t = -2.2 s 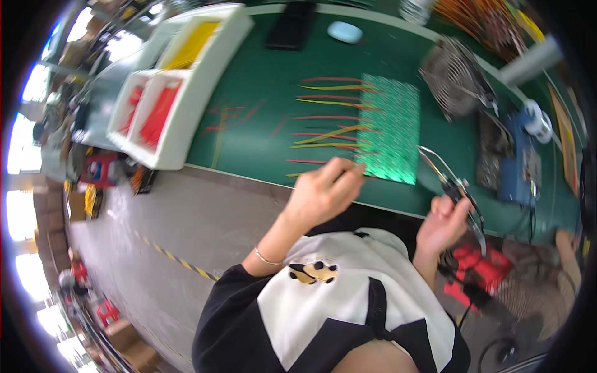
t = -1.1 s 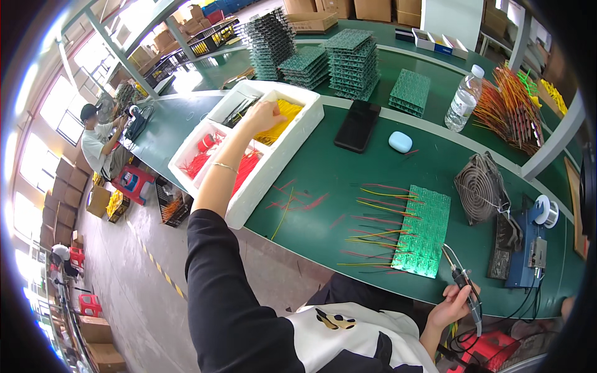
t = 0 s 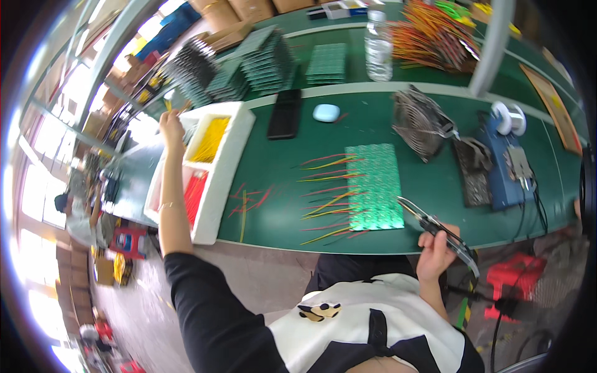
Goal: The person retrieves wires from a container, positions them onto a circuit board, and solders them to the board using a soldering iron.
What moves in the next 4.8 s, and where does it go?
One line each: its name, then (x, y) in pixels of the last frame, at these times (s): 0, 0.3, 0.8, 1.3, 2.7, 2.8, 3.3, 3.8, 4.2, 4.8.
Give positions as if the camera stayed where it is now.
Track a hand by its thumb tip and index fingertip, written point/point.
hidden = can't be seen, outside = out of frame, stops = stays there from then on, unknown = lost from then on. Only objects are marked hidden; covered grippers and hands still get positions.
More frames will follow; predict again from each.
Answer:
soldering iron with solder feeder: (433, 227) (442, 222) (457, 223) (453, 214) (430, 185) (427, 186) (423, 190) (425, 192) (421, 193) (414, 200)
green circuit board with attached wires: (375, 186) (375, 186) (385, 203) stops
small bunch of yellow wires: (170, 108) (315, 122) (364, 159) (355, 280) (331, 148) (333, 148) (343, 152) (339, 150) (348, 158) (357, 168)
left hand: (176, 111)/(180, 111) (327, 124)/(320, 120) (372, 167)/(356, 157) outside (348, 150)/(346, 151) (349, 151)/(348, 152) (357, 160)/(354, 161) (353, 155)/(351, 157) (358, 169)/(353, 169) (362, 175)/(361, 170)
right hand: (444, 232)/(439, 225) (448, 231)/(447, 222) (461, 230)/(460, 223) (459, 223)/(458, 216) (436, 189)/(435, 187) (433, 191)/(431, 187) (424, 196)/(425, 191) (427, 197)/(427, 194) (422, 200)/(425, 193) (417, 203)/(420, 201)

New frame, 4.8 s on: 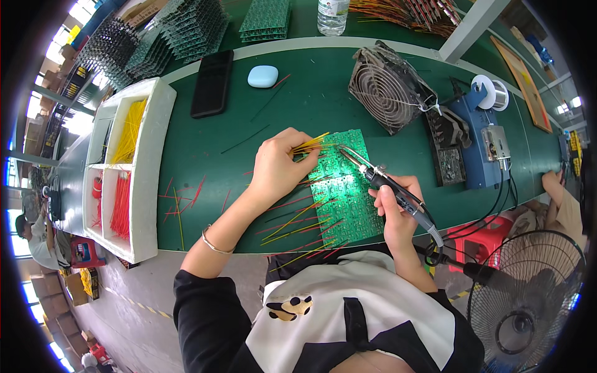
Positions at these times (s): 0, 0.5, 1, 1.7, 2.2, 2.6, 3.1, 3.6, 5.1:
soldering iron with solder feeder: (381, 182) (380, 182) (378, 182) (380, 182) (378, 181) (379, 182) (378, 181) (385, 180) (385, 199)
small bunch of yellow wires: (306, 145) (310, 148) (311, 148) (312, 147) (312, 146) (312, 145) (312, 145) (312, 144) (295, 156)
left hand: (313, 152)/(312, 147) (316, 152)/(314, 145) (315, 154)/(314, 147) (316, 154)/(315, 147) (317, 151)/(313, 148) (316, 153)/(313, 148) (316, 153)/(314, 148) (316, 153)/(314, 147) (310, 171)/(308, 165)
right hand: (385, 187)/(387, 182) (388, 186)/(386, 184) (385, 188)/(384, 184) (388, 187)/(386, 183) (386, 186)/(384, 183) (388, 187)/(385, 184) (388, 184)/(385, 186) (395, 184)/(392, 183) (393, 203)/(393, 199)

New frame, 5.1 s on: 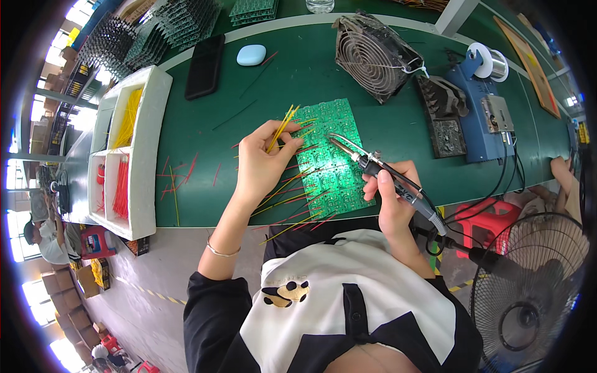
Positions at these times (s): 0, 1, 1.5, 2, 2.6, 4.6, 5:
soldering iron with solder feeder: (375, 169) (376, 171) (374, 171) (377, 171) (392, 168) (386, 195) (385, 194)
small bunch of yellow wires: (282, 129) (301, 140) (302, 140) (303, 138) (283, 119) (307, 174) (309, 175)
left hand: (297, 142)/(295, 137) (304, 147)/(303, 141) (303, 147)/(302, 141) (304, 146)/(303, 141) (272, 126)/(276, 123) (300, 177)/(307, 170) (301, 177)/(308, 168)
right hand: (382, 172)/(384, 170) (388, 173)/(387, 173) (386, 172)/(384, 174) (389, 170)/(386, 174) (404, 169)/(399, 170) (398, 196)/(397, 196) (397, 195)/(395, 195)

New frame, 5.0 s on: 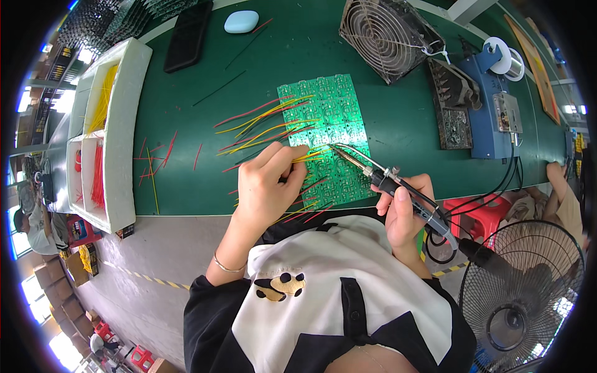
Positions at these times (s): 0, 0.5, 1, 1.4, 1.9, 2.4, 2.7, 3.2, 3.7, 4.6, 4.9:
soldering iron with solder feeder: (388, 185) (387, 185) (389, 185) (395, 182) (360, 168) (380, 183) (380, 188) (376, 187) (376, 188) (376, 189) (383, 185)
green circuit board with attached wires: (327, 139) (327, 139) (327, 139) (327, 139) (311, 122) stops
small bunch of yellow wires: (303, 158) (303, 159) (302, 155) (301, 153) (247, 138) (288, 154) (285, 157) stops
right hand: (402, 188)/(398, 187) (399, 188)/(398, 186) (400, 188)/(398, 185) (408, 185)/(403, 180) (352, 179)/(362, 159) (385, 190)/(387, 179) (388, 190)/(388, 189) (386, 191)/(385, 188) (386, 189)/(385, 188) (387, 190)/(386, 189) (393, 187)/(390, 188)

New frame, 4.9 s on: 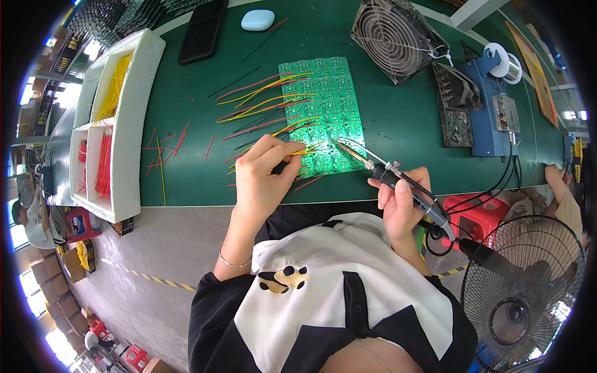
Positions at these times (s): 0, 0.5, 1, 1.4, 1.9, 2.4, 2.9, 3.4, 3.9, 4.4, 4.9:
soldering iron with solder feeder: (391, 178) (375, 182) (374, 169) (402, 171) (406, 173) (404, 185) (394, 183) (393, 183) (397, 184) (401, 174) (430, 149)
green circuit board with attached wires: (324, 117) (324, 117) (318, 107) stops
small bunch of yellow wires: (300, 152) (290, 171) (292, 168) (300, 169) (291, 176) (313, 164) (314, 165) (314, 166) (317, 170) (310, 167) hidden
left hand: (295, 156)/(300, 147) (278, 168)/(287, 152) (293, 169)/(289, 168) (303, 169)/(299, 168) (296, 174)/(292, 170) (303, 166)/(310, 161) (303, 167)/(310, 161) (303, 169)/(310, 161) (304, 171)/(311, 162) (300, 170)/(306, 158) (91, 120)/(92, 114)
right hand: (401, 179)/(397, 181) (373, 192)/(378, 174) (373, 183)/(379, 162) (396, 181)/(406, 163) (400, 182)/(410, 167) (409, 196)/(412, 177) (402, 191)/(400, 176) (396, 190)/(399, 176) (404, 194)/(403, 177) (413, 185)/(410, 171) (439, 155)/(435, 145)

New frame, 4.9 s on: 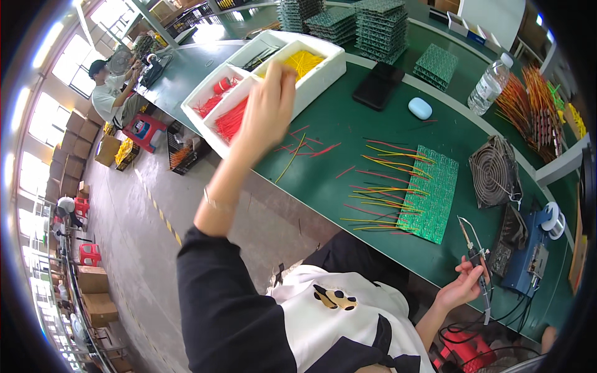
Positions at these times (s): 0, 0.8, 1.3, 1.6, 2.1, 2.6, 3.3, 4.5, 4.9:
soldering iron with solder feeder: (477, 262) (477, 257) (476, 257) (477, 260) (476, 262) (473, 258) (472, 241) stops
small bunch of red wires: hidden (241, 113) (228, 96) (222, 96) (392, 95) (437, 172) (431, 145) (406, 116) (417, 133)
left hand: (296, 78)/(293, 74) (246, 115)/(243, 112) (231, 95)/(232, 96) (221, 88)/(224, 90) (380, 102)/(376, 98) (427, 173)/(424, 170) (431, 159)/(428, 161) (409, 111)/(412, 118) (421, 137)/(422, 142)
right hand: (480, 268)/(480, 261) (482, 266)/(480, 258) (480, 266)/(480, 258) (481, 268)/(479, 263) (475, 263)/(476, 262) (472, 262)/(472, 259) (470, 244)/(473, 241) stops

